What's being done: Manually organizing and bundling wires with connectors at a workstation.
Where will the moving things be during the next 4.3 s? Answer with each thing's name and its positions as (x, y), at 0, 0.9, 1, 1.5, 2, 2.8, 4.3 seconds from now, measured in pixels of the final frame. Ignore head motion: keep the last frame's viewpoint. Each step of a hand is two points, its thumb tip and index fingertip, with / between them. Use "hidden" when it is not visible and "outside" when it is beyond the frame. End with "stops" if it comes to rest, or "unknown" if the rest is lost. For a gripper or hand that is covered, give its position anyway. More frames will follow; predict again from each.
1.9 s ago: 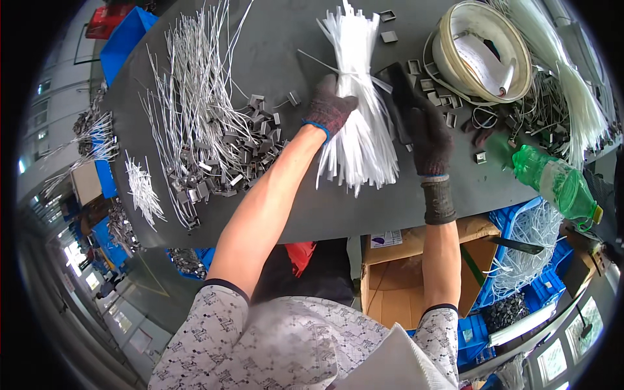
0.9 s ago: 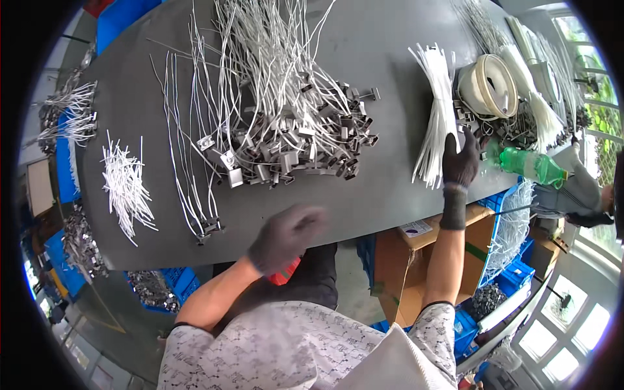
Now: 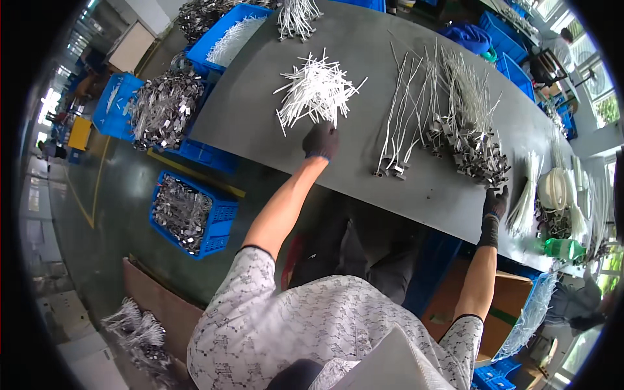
wire with metal connector: hidden (483, 205) (474, 215) (427, 243) (415, 215) (418, 158) (386, 114)
short white sleeve: hidden hidden hidden (348, 127) (391, 119) (421, 207) (363, 148)
left hand: (335, 128)/(330, 130) (331, 131)/(324, 130) (332, 129)/(325, 128) (350, 137)/(352, 135) (410, 136)/(410, 136) (420, 229)/(412, 228) (345, 134)/(337, 134)
right hand: (491, 187)/(503, 186) (448, 263)/(447, 260) (430, 281)/(429, 280) (394, 311)/(396, 308) (408, 286)/(409, 287) (426, 245)/(422, 238) (466, 164)/(468, 164)

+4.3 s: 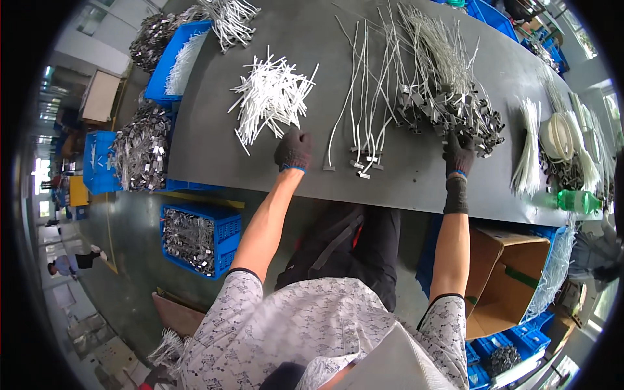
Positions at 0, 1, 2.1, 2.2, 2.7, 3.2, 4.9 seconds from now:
wire with metal connector: hidden hidden (423, 223) (426, 222) (395, 138) (372, 122) hidden
short white sleeve: hidden (294, 145) (384, 130) (403, 139) (407, 186) (385, 171) hidden
left hand: (309, 134)/(302, 136) (297, 158)/(298, 158) (399, 151)/(403, 153) (414, 163)/(413, 168) (414, 213)/(413, 214) (385, 198)/(390, 197) (292, 156)/(294, 160)
right hand: (452, 132)/(456, 131) (448, 153)/(448, 157) (417, 293)/(416, 288) (416, 294)/(415, 289) (415, 231)/(421, 216) (378, 211)/(389, 189) (427, 193)/(423, 199)

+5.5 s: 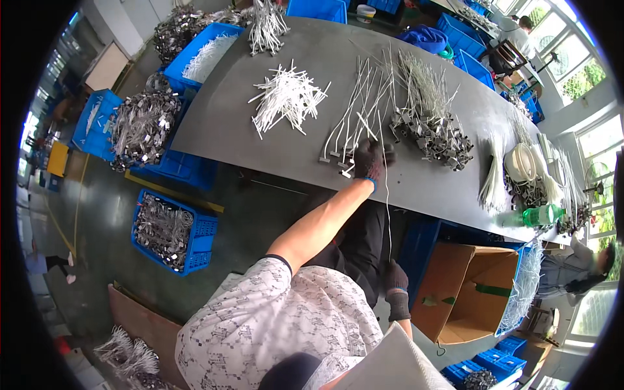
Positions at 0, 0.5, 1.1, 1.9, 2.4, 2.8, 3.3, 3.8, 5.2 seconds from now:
wire with metal connector: (387, 195) (383, 202) (378, 107) hidden hidden hidden hidden hidden hidden
short white sleeve: (367, 126) (375, 127) (389, 168) hidden hidden hidden hidden hidden hidden
wire with metal connector: hidden hidden hidden (402, 117) (397, 131) (409, 147) (400, 185) (389, 195) (376, 114)
short white sleeve: hidden hidden hidden hidden hidden hidden (366, 132) (367, 105) (370, 146)
left hand: (381, 137)/(382, 143) (382, 146)/(381, 152) (393, 194)/(392, 195) (301, 128)/(292, 133) (298, 142)/(298, 146) (298, 143)/(299, 146) (379, 145)/(379, 146) (378, 123)/(378, 125) (372, 156)/(370, 163)
right hand: (387, 269)/(389, 267) (385, 275)/(386, 273) (388, 204)/(396, 193) (390, 159)/(391, 153) (379, 181)/(384, 176) (398, 202)/(399, 197) (387, 267)/(387, 267) (387, 270)/(388, 271) (419, 168)/(429, 162)

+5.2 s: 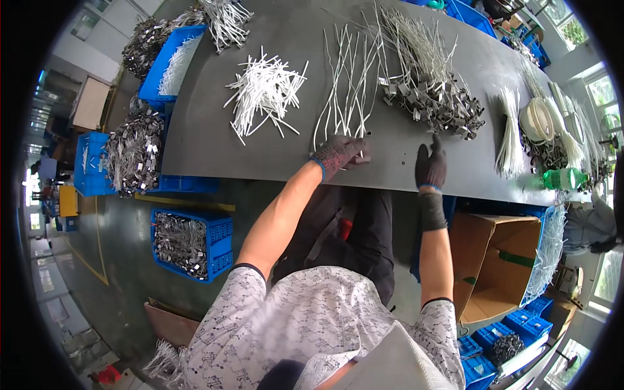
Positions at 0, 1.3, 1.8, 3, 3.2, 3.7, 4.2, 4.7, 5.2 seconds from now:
wire with metal connector: hidden (425, 188) (394, 178) (375, 107) (372, 94) hidden hidden hidden hidden
short white sleeve: hidden (309, 121) (350, 95) (385, 165) (368, 141) hidden hidden hidden hidden
left hand: (366, 143)/(366, 150) (316, 134)/(317, 136) (374, 108)/(377, 113) (390, 172)/(387, 175) (373, 143)/(371, 150) (286, 130)/(279, 133) (293, 139)/(289, 140) (292, 147)/(290, 149) (298, 148)/(297, 150)
right hand: (424, 145)/(435, 136) (429, 263)/(429, 261) (410, 257)/(412, 254) (404, 174)/(394, 175) (429, 136)/(432, 124) (440, 118)/(444, 113) (433, 146)/(438, 147) (439, 158)/(439, 160) (435, 156)/(436, 152)

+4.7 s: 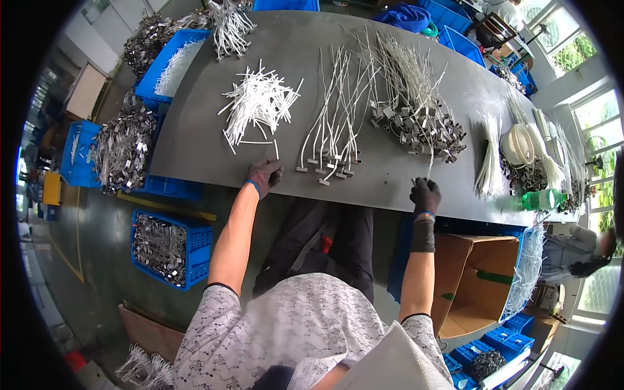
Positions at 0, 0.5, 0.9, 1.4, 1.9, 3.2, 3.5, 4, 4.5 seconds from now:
wire with metal connector: hidden hidden hidden (448, 186) (383, 209) (363, 120) hidden hidden hidden
short white sleeve: (276, 149) (283, 151) (284, 153) (307, 140) (372, 141) (366, 164) hidden hidden hidden
wire with metal connector: (432, 136) (431, 137) (431, 143) (431, 143) (431, 143) (431, 143) (431, 143) (428, 179) (377, 185)
short white sleeve: (255, 142) (255, 142) (255, 142) (255, 142) (255, 142) (255, 142) (273, 140) (309, 135) (356, 132)
left hand: (280, 160)/(278, 162) (286, 162)/(285, 164) (286, 164)/(285, 166) (308, 156)/(308, 156) (379, 156)/(380, 158) (374, 184)/(371, 189) (283, 138)/(273, 147) (275, 149)/(275, 151) (369, 144)/(369, 144)
right hand: (420, 179)/(420, 181) (417, 177)/(417, 173) (439, 180)/(447, 174) (432, 232)/(436, 228) (384, 282)/(383, 278) (368, 186)/(381, 169) (425, 174)/(441, 172) (404, 245)/(406, 243) (382, 264)/(382, 261)

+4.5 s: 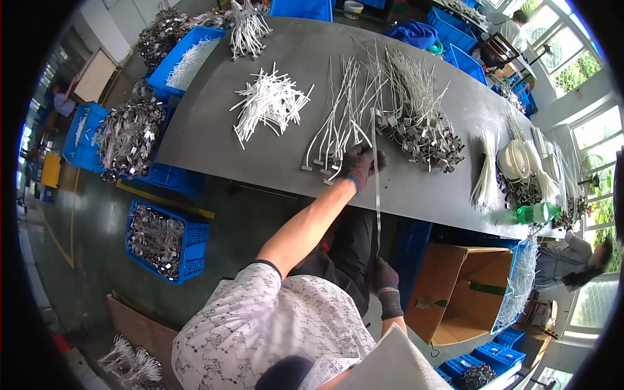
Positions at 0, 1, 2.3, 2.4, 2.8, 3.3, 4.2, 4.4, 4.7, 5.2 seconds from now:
wire with metal connector: (377, 190) (386, 123) hidden hidden hidden hidden hidden hidden hidden hidden
short white sleeve: (363, 135) (382, 171) hidden hidden hidden hidden hidden hidden hidden hidden
wire with metal connector: hidden hidden (407, 222) (404, 218) (380, 204) (375, 208) (360, 124) hidden hidden hidden
short white sleeve: hidden hidden (314, 144) (319, 139) (342, 112) (364, 125) (360, 155) hidden hidden hidden
left hand: (373, 149)/(373, 149) (385, 192)/(382, 192) (319, 156)/(318, 157) (354, 162)/(354, 162) (361, 126)/(362, 130) (376, 142)/(374, 145) (366, 165)/(367, 170) (341, 153)/(337, 152) (284, 131)/(279, 133) (283, 140)/(282, 146)
right hand: (378, 268)/(378, 266) (383, 192)/(384, 186) (380, 292)/(379, 290) (377, 286)/(377, 283) (381, 277)/(379, 276) (379, 278)/(380, 274) (415, 177)/(415, 175) (420, 154)/(421, 154) (422, 172)/(421, 172) (382, 301)/(384, 300)

